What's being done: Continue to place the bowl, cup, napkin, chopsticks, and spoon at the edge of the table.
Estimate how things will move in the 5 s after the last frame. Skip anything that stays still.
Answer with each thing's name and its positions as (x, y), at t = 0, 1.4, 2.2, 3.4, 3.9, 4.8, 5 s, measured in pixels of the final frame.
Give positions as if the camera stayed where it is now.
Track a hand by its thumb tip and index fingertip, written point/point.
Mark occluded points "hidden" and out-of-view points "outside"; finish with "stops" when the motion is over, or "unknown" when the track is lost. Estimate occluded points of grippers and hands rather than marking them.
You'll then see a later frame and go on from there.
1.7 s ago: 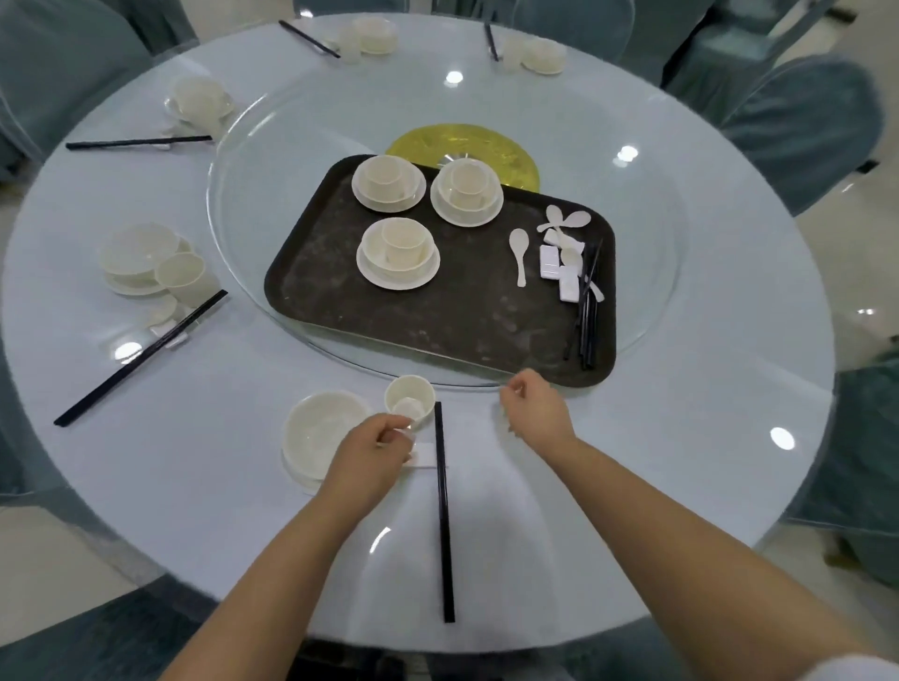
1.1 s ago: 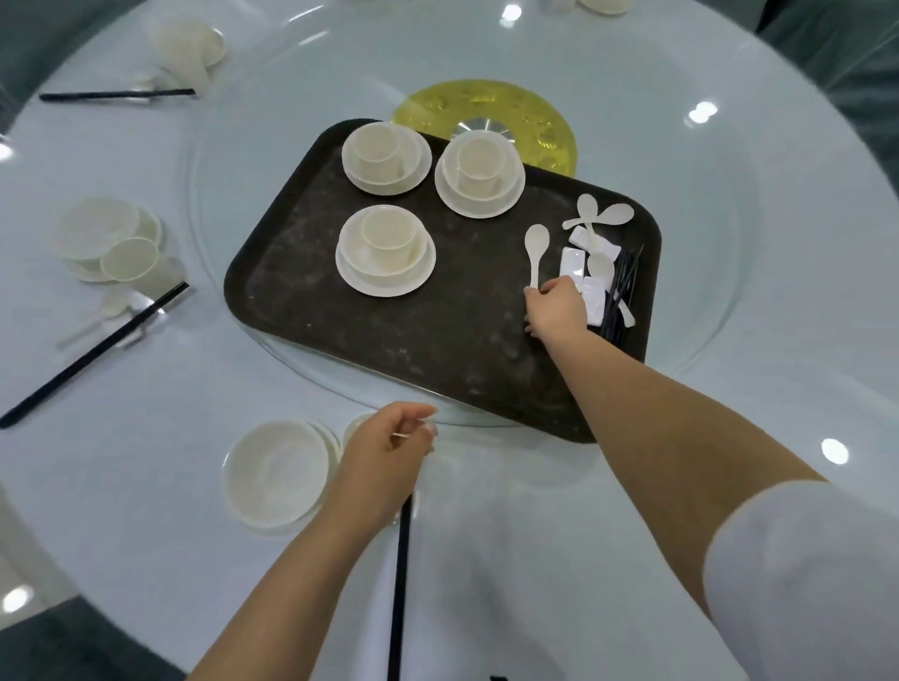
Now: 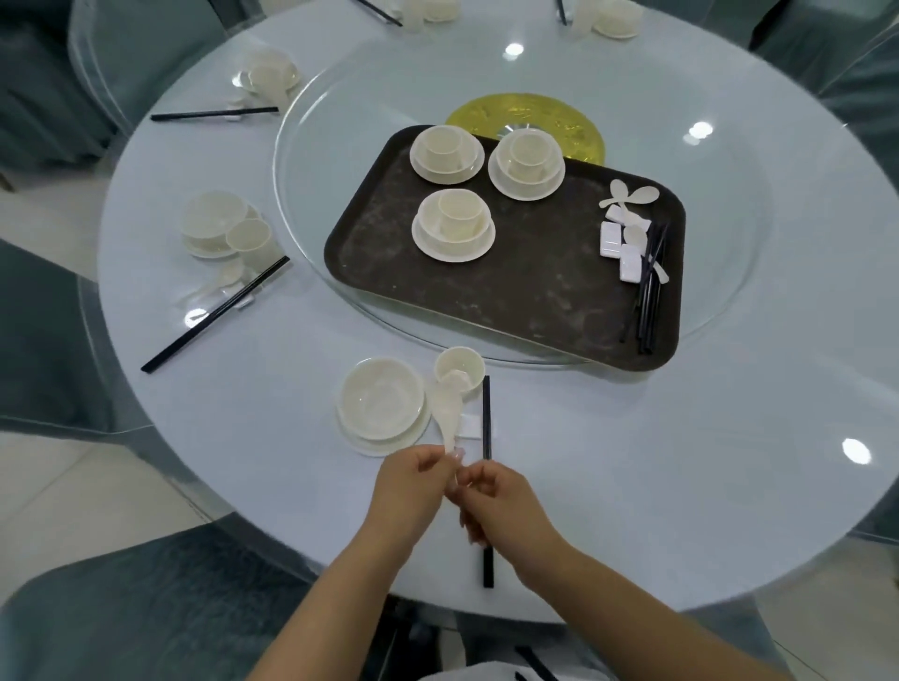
white ceramic spoon: (447, 418) (459, 430) stops
round glass turntable: (520, 161) (520, 161) (520, 161) (530, 155) (533, 159) (538, 161) (521, 163)
left hand: (456, 450)/(455, 485) (462, 456)/(467, 456) (459, 460)/(467, 474) (422, 443)/(429, 464) (446, 436)/(457, 446) (497, 469)/(510, 477) (511, 498)/(525, 509)
right hand: (445, 480)/(452, 492) (474, 432)/(471, 410) (481, 428)/(479, 402) (545, 379)/(545, 336) (575, 387)/(571, 336) (622, 396)/(642, 350) (622, 440)/(640, 394)

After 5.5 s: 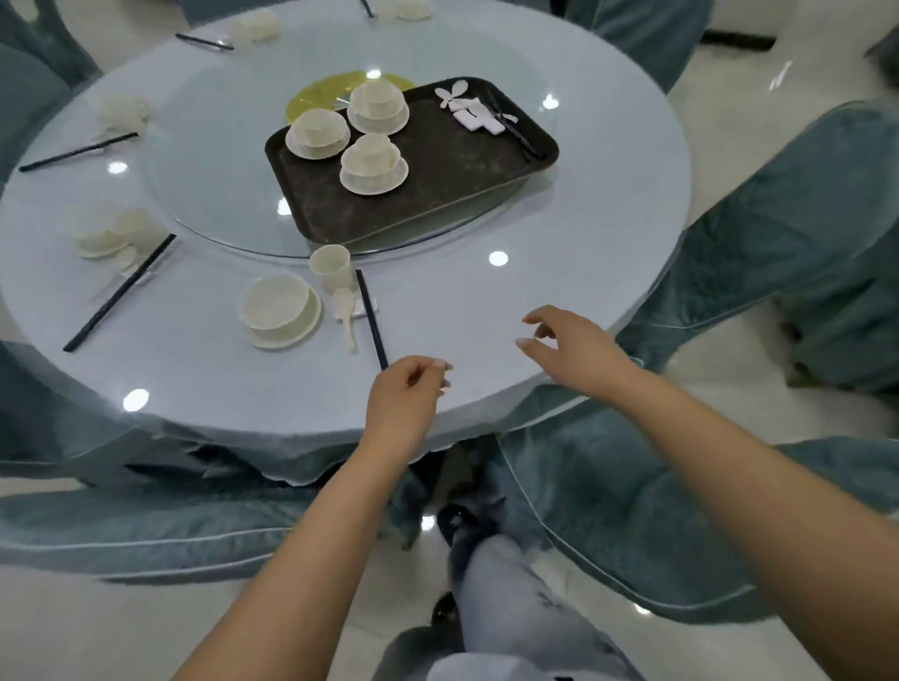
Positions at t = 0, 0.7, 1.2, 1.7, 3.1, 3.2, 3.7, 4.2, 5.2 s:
left hand: (435, 362)/(450, 366) (708, 371)/(725, 382) (859, 381)/(888, 389) (820, 312)/(838, 319) (806, 122)/(811, 123) (780, 112)/(786, 113) (727, 101)/(730, 102) (663, 122)/(668, 122) (528, 156)/(534, 159)
right hand: (516, 337)/(523, 320) (771, 372)/(740, 346) outside/(896, 363) (897, 313)/(858, 311) (864, 113)/(835, 128) (839, 100)/(812, 116) (748, 88)/(729, 105) (678, 123)/(669, 137) (556, 162)/(555, 172)

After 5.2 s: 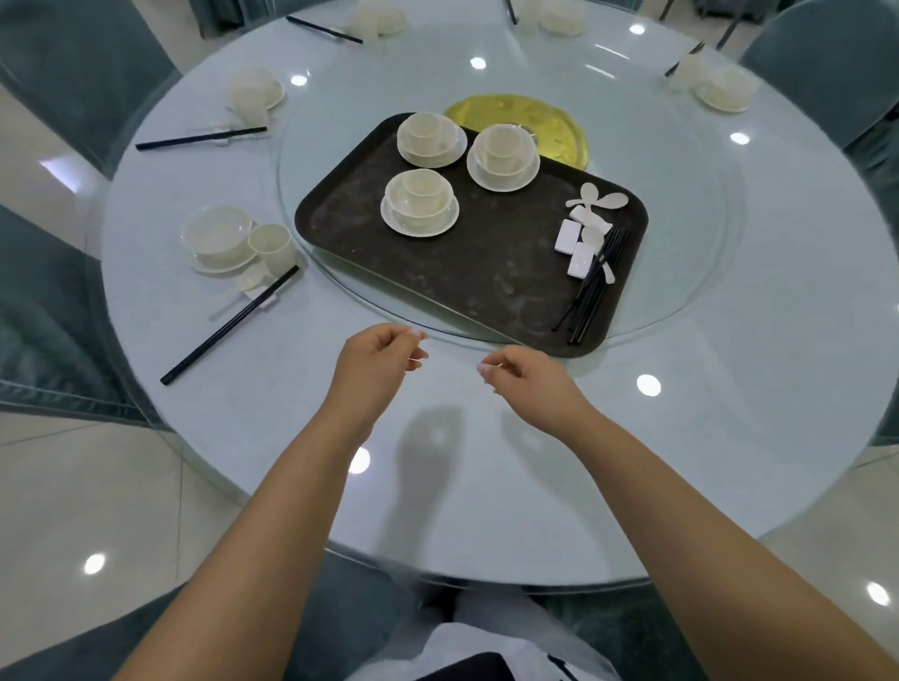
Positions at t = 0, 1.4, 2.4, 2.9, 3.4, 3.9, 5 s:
white bowl with saucer: (420, 206) (416, 205) (363, 384) (367, 374) (361, 377) (371, 371) (370, 365)
small white cup: (423, 191) (422, 190) (363, 369) (366, 359) (367, 348) (451, 360) (452, 352)
left hand: (411, 324)/(425, 334) (397, 222)/(376, 207) (339, 407)/(320, 385) (341, 403)/(322, 380) (343, 402)/(322, 380) (338, 402)/(318, 379) (462, 284)/(465, 271)
right hand: (480, 363)/(481, 370) (457, 221)/(456, 214) (405, 395)/(411, 390) (387, 378)/(398, 329) (364, 372)/(371, 321) (435, 380)/(456, 336) (588, 287)/(591, 285)

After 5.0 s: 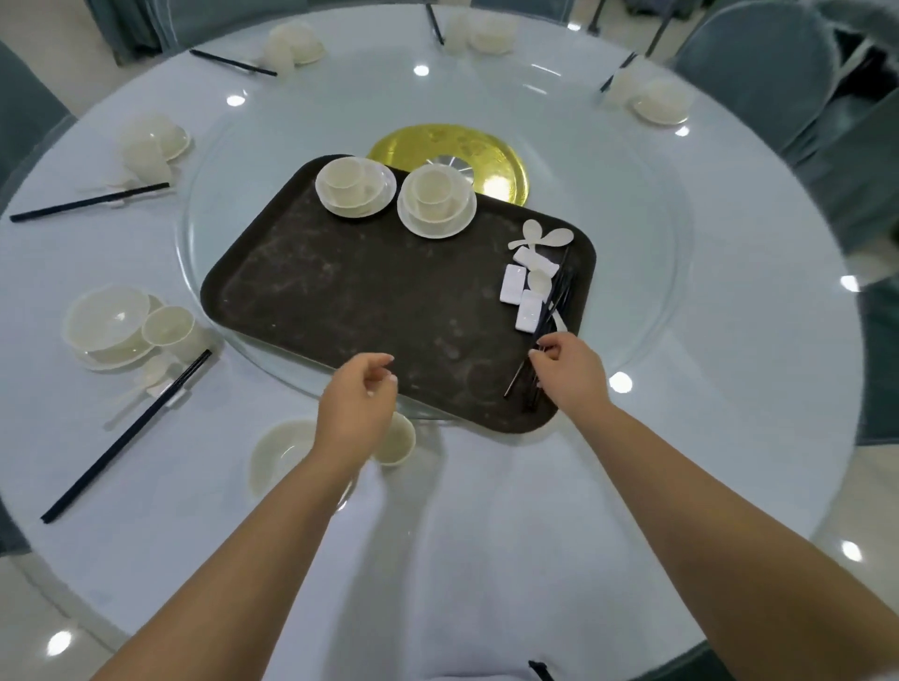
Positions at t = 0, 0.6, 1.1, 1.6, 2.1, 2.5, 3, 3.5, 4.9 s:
white rectangular chopstick rest: (528, 312) (527, 309) (523, 308) (435, 385) (387, 527) (392, 542) (386, 507) stops
pair of black chopsticks: (541, 330) (541, 330) (541, 330) (541, 330) (541, 330) (541, 330) (541, 330) (541, 330) (433, 416)
left hand: (387, 371)/(389, 355) (450, 357)/(454, 347) (440, 363)/(444, 354) (420, 394)/(430, 399) (358, 527)/(376, 519) (370, 567)/(368, 544) (368, 545)/(379, 522) (368, 488)/(373, 488) (403, 459)/(433, 473)
right hand: (533, 350)/(537, 343) (517, 315)/(543, 303) (519, 308)/(536, 320) (427, 390)/(436, 400) (422, 509)/(416, 507) (427, 543)/(424, 538) (419, 503)/(422, 498) (489, 387)/(494, 397) (418, 443)/(426, 454)

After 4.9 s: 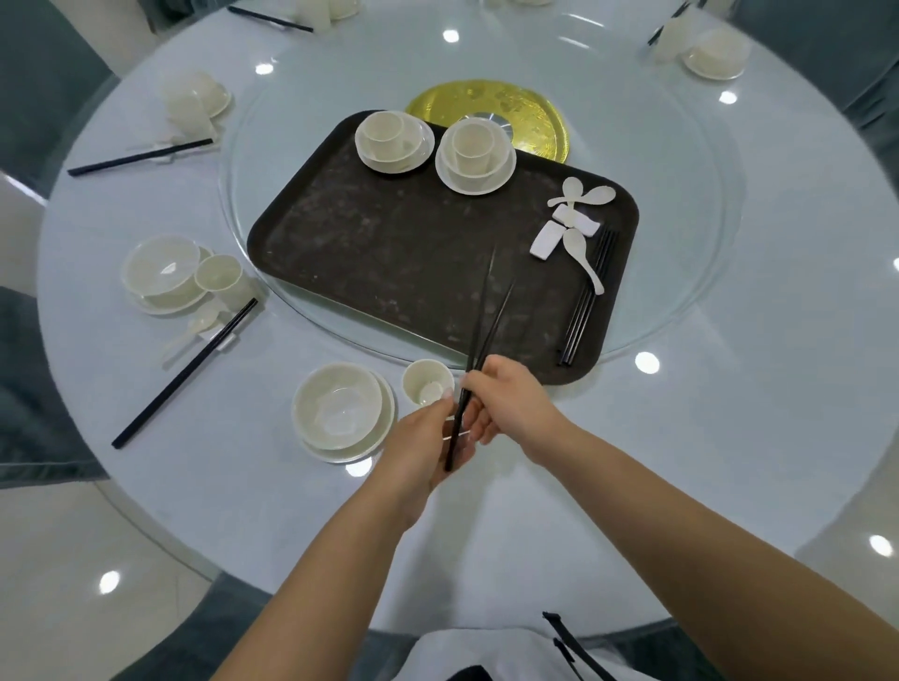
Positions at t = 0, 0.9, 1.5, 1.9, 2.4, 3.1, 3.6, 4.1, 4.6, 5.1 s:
pair of black chopsticks: (475, 362) (390, 467) (415, 516) (439, 532) (461, 491) (465, 497) (464, 496) (460, 501) stops
left hand: (449, 395)/(477, 411) (393, 433)/(415, 426) (436, 474)/(455, 495) (458, 486)/(481, 506) (483, 480)/(489, 498) (416, 465)/(427, 446) (421, 462)/(432, 443) (421, 464)/(431, 444) (411, 472)/(424, 447) (418, 393)/(428, 390)
right hand: (463, 381)/(470, 391) (399, 548)/(409, 558) (433, 462)/(426, 468) (449, 477)/(453, 498) (467, 448)/(462, 463) (458, 460)/(464, 471) (451, 462)/(466, 473) (448, 461)/(464, 473) (452, 460)/(467, 465) (538, 341)/(540, 353)

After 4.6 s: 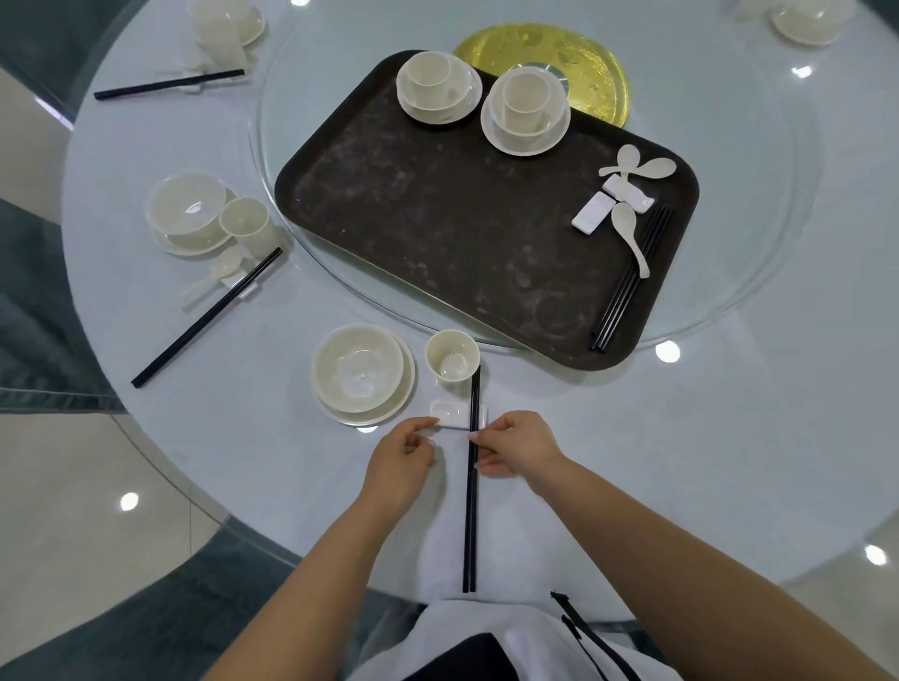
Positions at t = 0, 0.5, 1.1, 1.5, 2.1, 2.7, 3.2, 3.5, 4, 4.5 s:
white ceramic spoon: (629, 232) (629, 232) (627, 230) (627, 238) (472, 343) (421, 435) (439, 425) stops
left hand: (425, 444)/(441, 420) (441, 366)/(452, 364) (499, 324)/(512, 324) (506, 335)/(518, 333) (473, 377)/(493, 383) (423, 451)/(430, 470) (443, 440)/(445, 459) (442, 430)/(444, 452) (440, 434)/(440, 456) (398, 403)/(400, 418)
right hand: (467, 436)/(483, 442) (572, 323)/(573, 336) (637, 257)/(640, 247) (625, 263)/(632, 262) (478, 383)/(486, 382) (477, 447)/(479, 446) (497, 450)/(501, 455) (494, 444)/(497, 450) (506, 415)/(503, 419) (529, 366)/(524, 335)

